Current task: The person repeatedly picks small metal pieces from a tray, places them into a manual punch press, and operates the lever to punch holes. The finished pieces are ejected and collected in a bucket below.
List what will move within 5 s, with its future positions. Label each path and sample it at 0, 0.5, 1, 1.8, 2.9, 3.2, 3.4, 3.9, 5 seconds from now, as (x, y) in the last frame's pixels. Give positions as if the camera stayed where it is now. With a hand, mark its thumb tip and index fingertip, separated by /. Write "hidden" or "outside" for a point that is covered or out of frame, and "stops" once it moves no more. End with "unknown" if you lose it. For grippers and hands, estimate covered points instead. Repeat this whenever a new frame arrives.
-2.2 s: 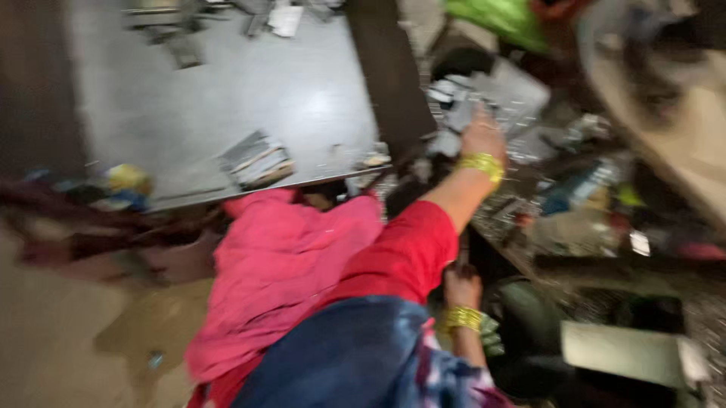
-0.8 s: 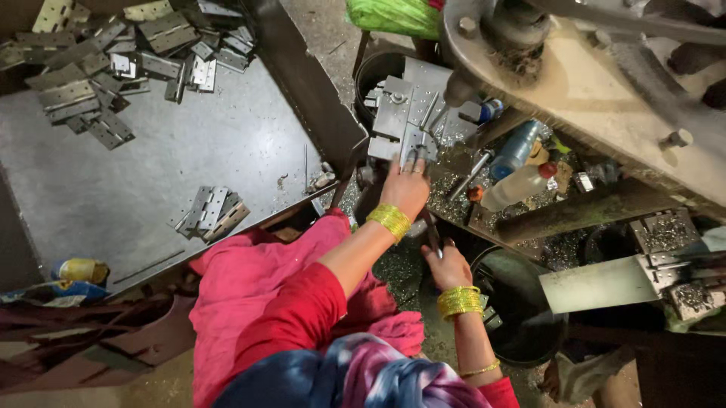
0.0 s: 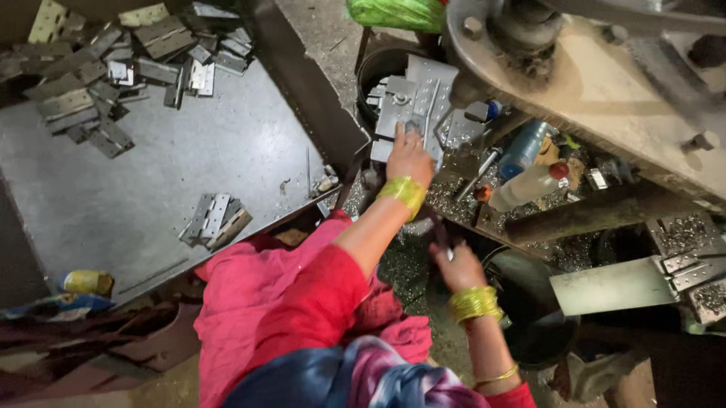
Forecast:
dark metal press lever: (439, 230) (443, 228) (432, 245) (437, 206) (441, 224) (439, 237) (435, 239) (434, 243) (445, 233)
steel hinge: (422, 135) (435, 82) (431, 71) hidden hidden hidden hidden hidden hidden
steel hinge: hidden hidden hidden (446, 131) (426, 133) (424, 126) (425, 124) (424, 124) (427, 112)
left hand: (427, 161)/(415, 151) (426, 147)/(415, 134) (426, 137)/(419, 121) (439, 154)/(445, 145) (428, 156)/(421, 145) (424, 152)/(417, 142) (427, 146)/(420, 133) (427, 149)/(420, 132) (434, 130)/(426, 111)
right hand: (432, 252)/(444, 246) (433, 252)/(450, 254) (430, 256)/(444, 252) (453, 200)/(475, 188) (435, 255)/(446, 251) (432, 258)/(442, 250) (434, 256)/(447, 250) (427, 260)/(439, 258) (437, 252)/(449, 242)

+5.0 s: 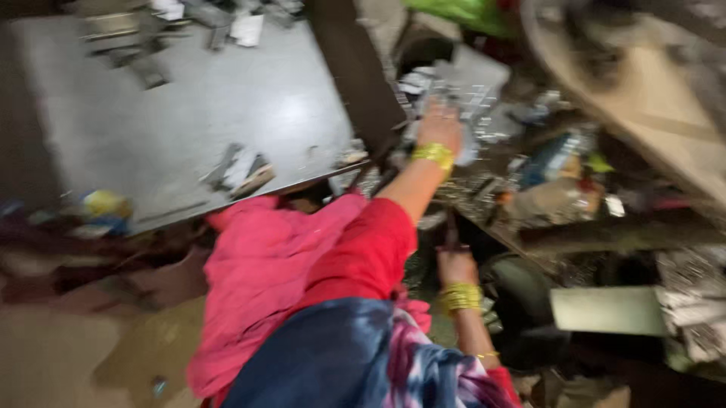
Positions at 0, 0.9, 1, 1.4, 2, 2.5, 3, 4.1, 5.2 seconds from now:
dark metal press lever: (450, 231) (442, 235) (443, 235) (481, 191) (470, 204) (448, 206) (445, 220) (435, 235) (436, 236)
shiny steel hinge: (238, 169) (238, 169) (238, 169) (246, 159) (270, 140) (448, 137) (451, 134) (452, 121) (476, 81)
left hand: (464, 127)/(459, 107) (459, 124)/(455, 109) (456, 127)/(455, 115) (266, 175)/(244, 155) (263, 150)/(266, 145) (434, 163)/(433, 144) (452, 153)/(441, 139) (448, 158)/(441, 136) (448, 139)/(445, 119)
right hand: (440, 249)/(453, 241) (428, 250)/(441, 251) (432, 248)/(445, 253) (506, 185)/(539, 178) (478, 208)/(503, 198) (456, 217)/(466, 215) (437, 235)/(450, 230) (425, 254)/(436, 252) (424, 251)/(436, 249)

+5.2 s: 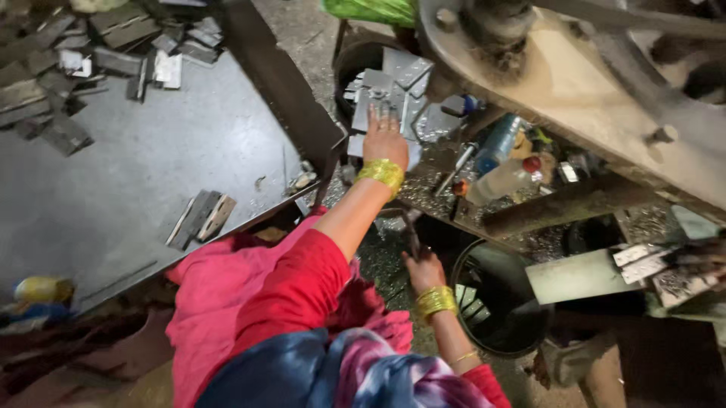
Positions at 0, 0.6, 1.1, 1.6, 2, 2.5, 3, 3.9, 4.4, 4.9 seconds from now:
dark metal press lever: (412, 236) (415, 230) (413, 223) (414, 228) (416, 204) (407, 238) (409, 232) (415, 203) (408, 239) (409, 239)
grey steel hinge: hidden hidden hidden hidden hidden hidden hidden (394, 149) (397, 131) (400, 124)
left hand: (399, 140)/(393, 121) (397, 145)/(391, 135) (394, 139)/(388, 126) (394, 133)/(390, 118) (391, 144)/(389, 129) (393, 139)/(388, 123) (394, 139)/(388, 122) (392, 167)/(386, 160) (406, 157)/(391, 140) (406, 151)/(397, 136)
right hand: (403, 254)/(415, 248) (410, 249)/(420, 246) (409, 246)/(422, 242) (409, 245)/(423, 244) (408, 215)/(422, 205) (401, 254)/(409, 243) (402, 251)/(417, 248) (418, 205)/(433, 198) (403, 247)/(420, 242) (404, 249)/(415, 247)

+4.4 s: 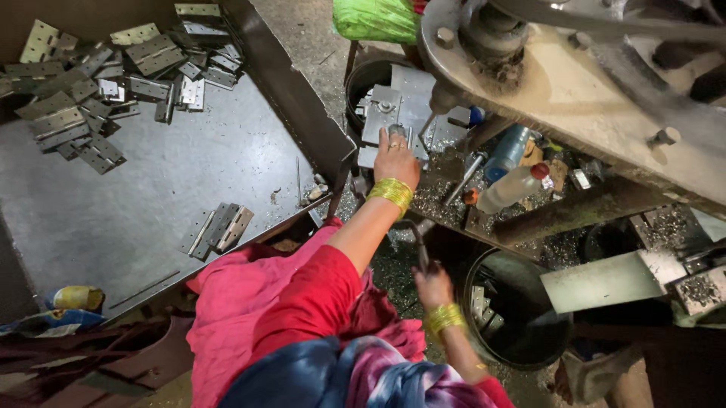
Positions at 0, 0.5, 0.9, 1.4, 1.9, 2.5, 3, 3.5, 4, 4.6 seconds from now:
dark metal press lever: (421, 248) (421, 249) (428, 241) (428, 248) (436, 208) (438, 200) (450, 208) (450, 208) (430, 218) (428, 240)
grey steel hinge: (407, 143) (410, 136) (412, 125) (421, 119) hidden hidden hidden hidden hidden hidden
brownish steel hinge: (234, 228) (234, 228) (234, 228) (234, 228) (239, 215) (237, 216) (331, 225) (373, 211) (408, 162) (406, 144)
left hand: (417, 167)/(402, 152) (417, 162)/(407, 148) (415, 149)/(408, 133) (428, 148)/(418, 134) (279, 207)/(265, 199) (243, 219)/(237, 211) (331, 236)/(320, 207) (362, 212)/(364, 190) (413, 181)/(405, 167) (416, 167)/(406, 153)
right hand: (416, 257)/(434, 252) (417, 259)/(429, 258) (424, 257)/(438, 259) (429, 260)/(440, 257) (446, 227)/(469, 221) (454, 211)/(478, 209) (349, 237)/(346, 226) (385, 224)/(389, 205) (435, 238)/(443, 234) (426, 253)/(440, 252)

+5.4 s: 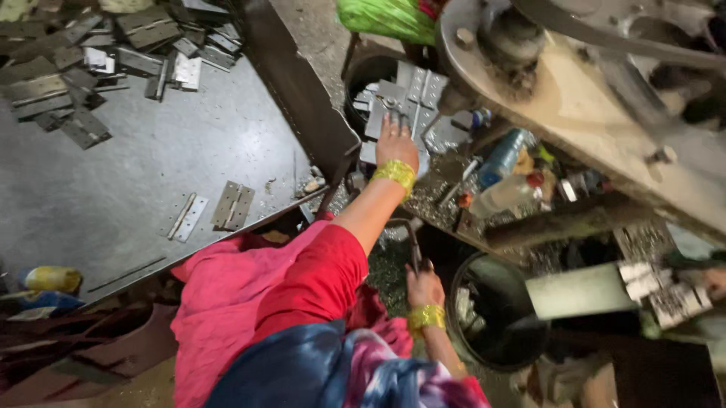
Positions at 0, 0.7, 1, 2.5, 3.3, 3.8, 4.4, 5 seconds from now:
dark metal press lever: (414, 248) (422, 213) (421, 206) (415, 246) (416, 247) (417, 244) (435, 234) (433, 207)
grey steel hinge: hidden hidden (410, 159) (409, 145) (412, 134) (413, 127) (425, 111) hidden
dark steel hinge: (233, 206) (233, 206) (233, 206) (233, 206) (233, 206) (233, 206) (233, 206) (244, 190)
left hand: (414, 147)/(407, 131) (406, 148)/(406, 132) (398, 173)/(404, 164) (413, 166)/(403, 151) (421, 156)/(408, 138) (416, 150)/(410, 137) (408, 155)/(411, 138) (244, 185)/(242, 178)
right hand: (410, 263)/(423, 260) (430, 228)/(448, 232) (433, 203)/(451, 203) (409, 261)/(420, 244) (412, 262)/(423, 250) (411, 262)/(425, 260) (430, 253)/(446, 253) (447, 213)/(470, 212)

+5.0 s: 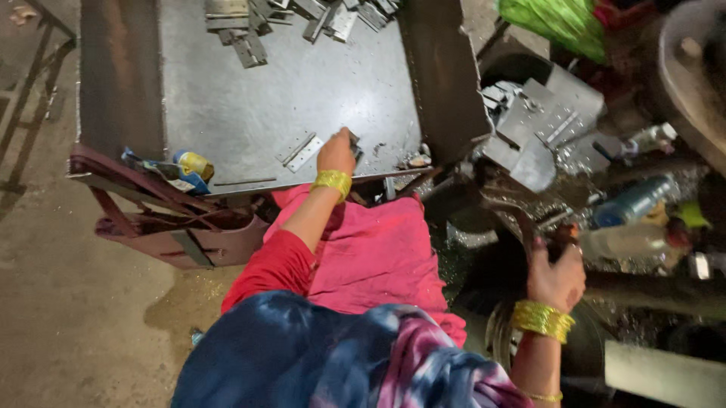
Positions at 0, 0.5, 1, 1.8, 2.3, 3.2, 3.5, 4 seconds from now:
dark metal press lever: (524, 227) (509, 237) (479, 261) (493, 255) (479, 263) (524, 235) (509, 227) (482, 264)
dark steel hinge: (352, 145) (524, 165) (525, 152) (566, 102) (572, 86) hidden hidden hidden
steel hinge: hidden hidden hidden hidden hidden (544, 165) (518, 175) (525, 157)
left hand: (348, 143)/(348, 135) (518, 200)/(518, 184) (515, 182)/(506, 167) (522, 170)/(516, 157) (526, 159)/(524, 146) (569, 172)/(571, 166) (500, 192)/(494, 188) (522, 184)/(513, 181)
right hand: (536, 240)/(562, 248) (512, 240)/(531, 245) (471, 270)/(490, 270) (479, 270)/(492, 278) (472, 275)/(489, 281) (533, 232)/(553, 232) (511, 234)/(536, 239) (473, 277)/(490, 279)

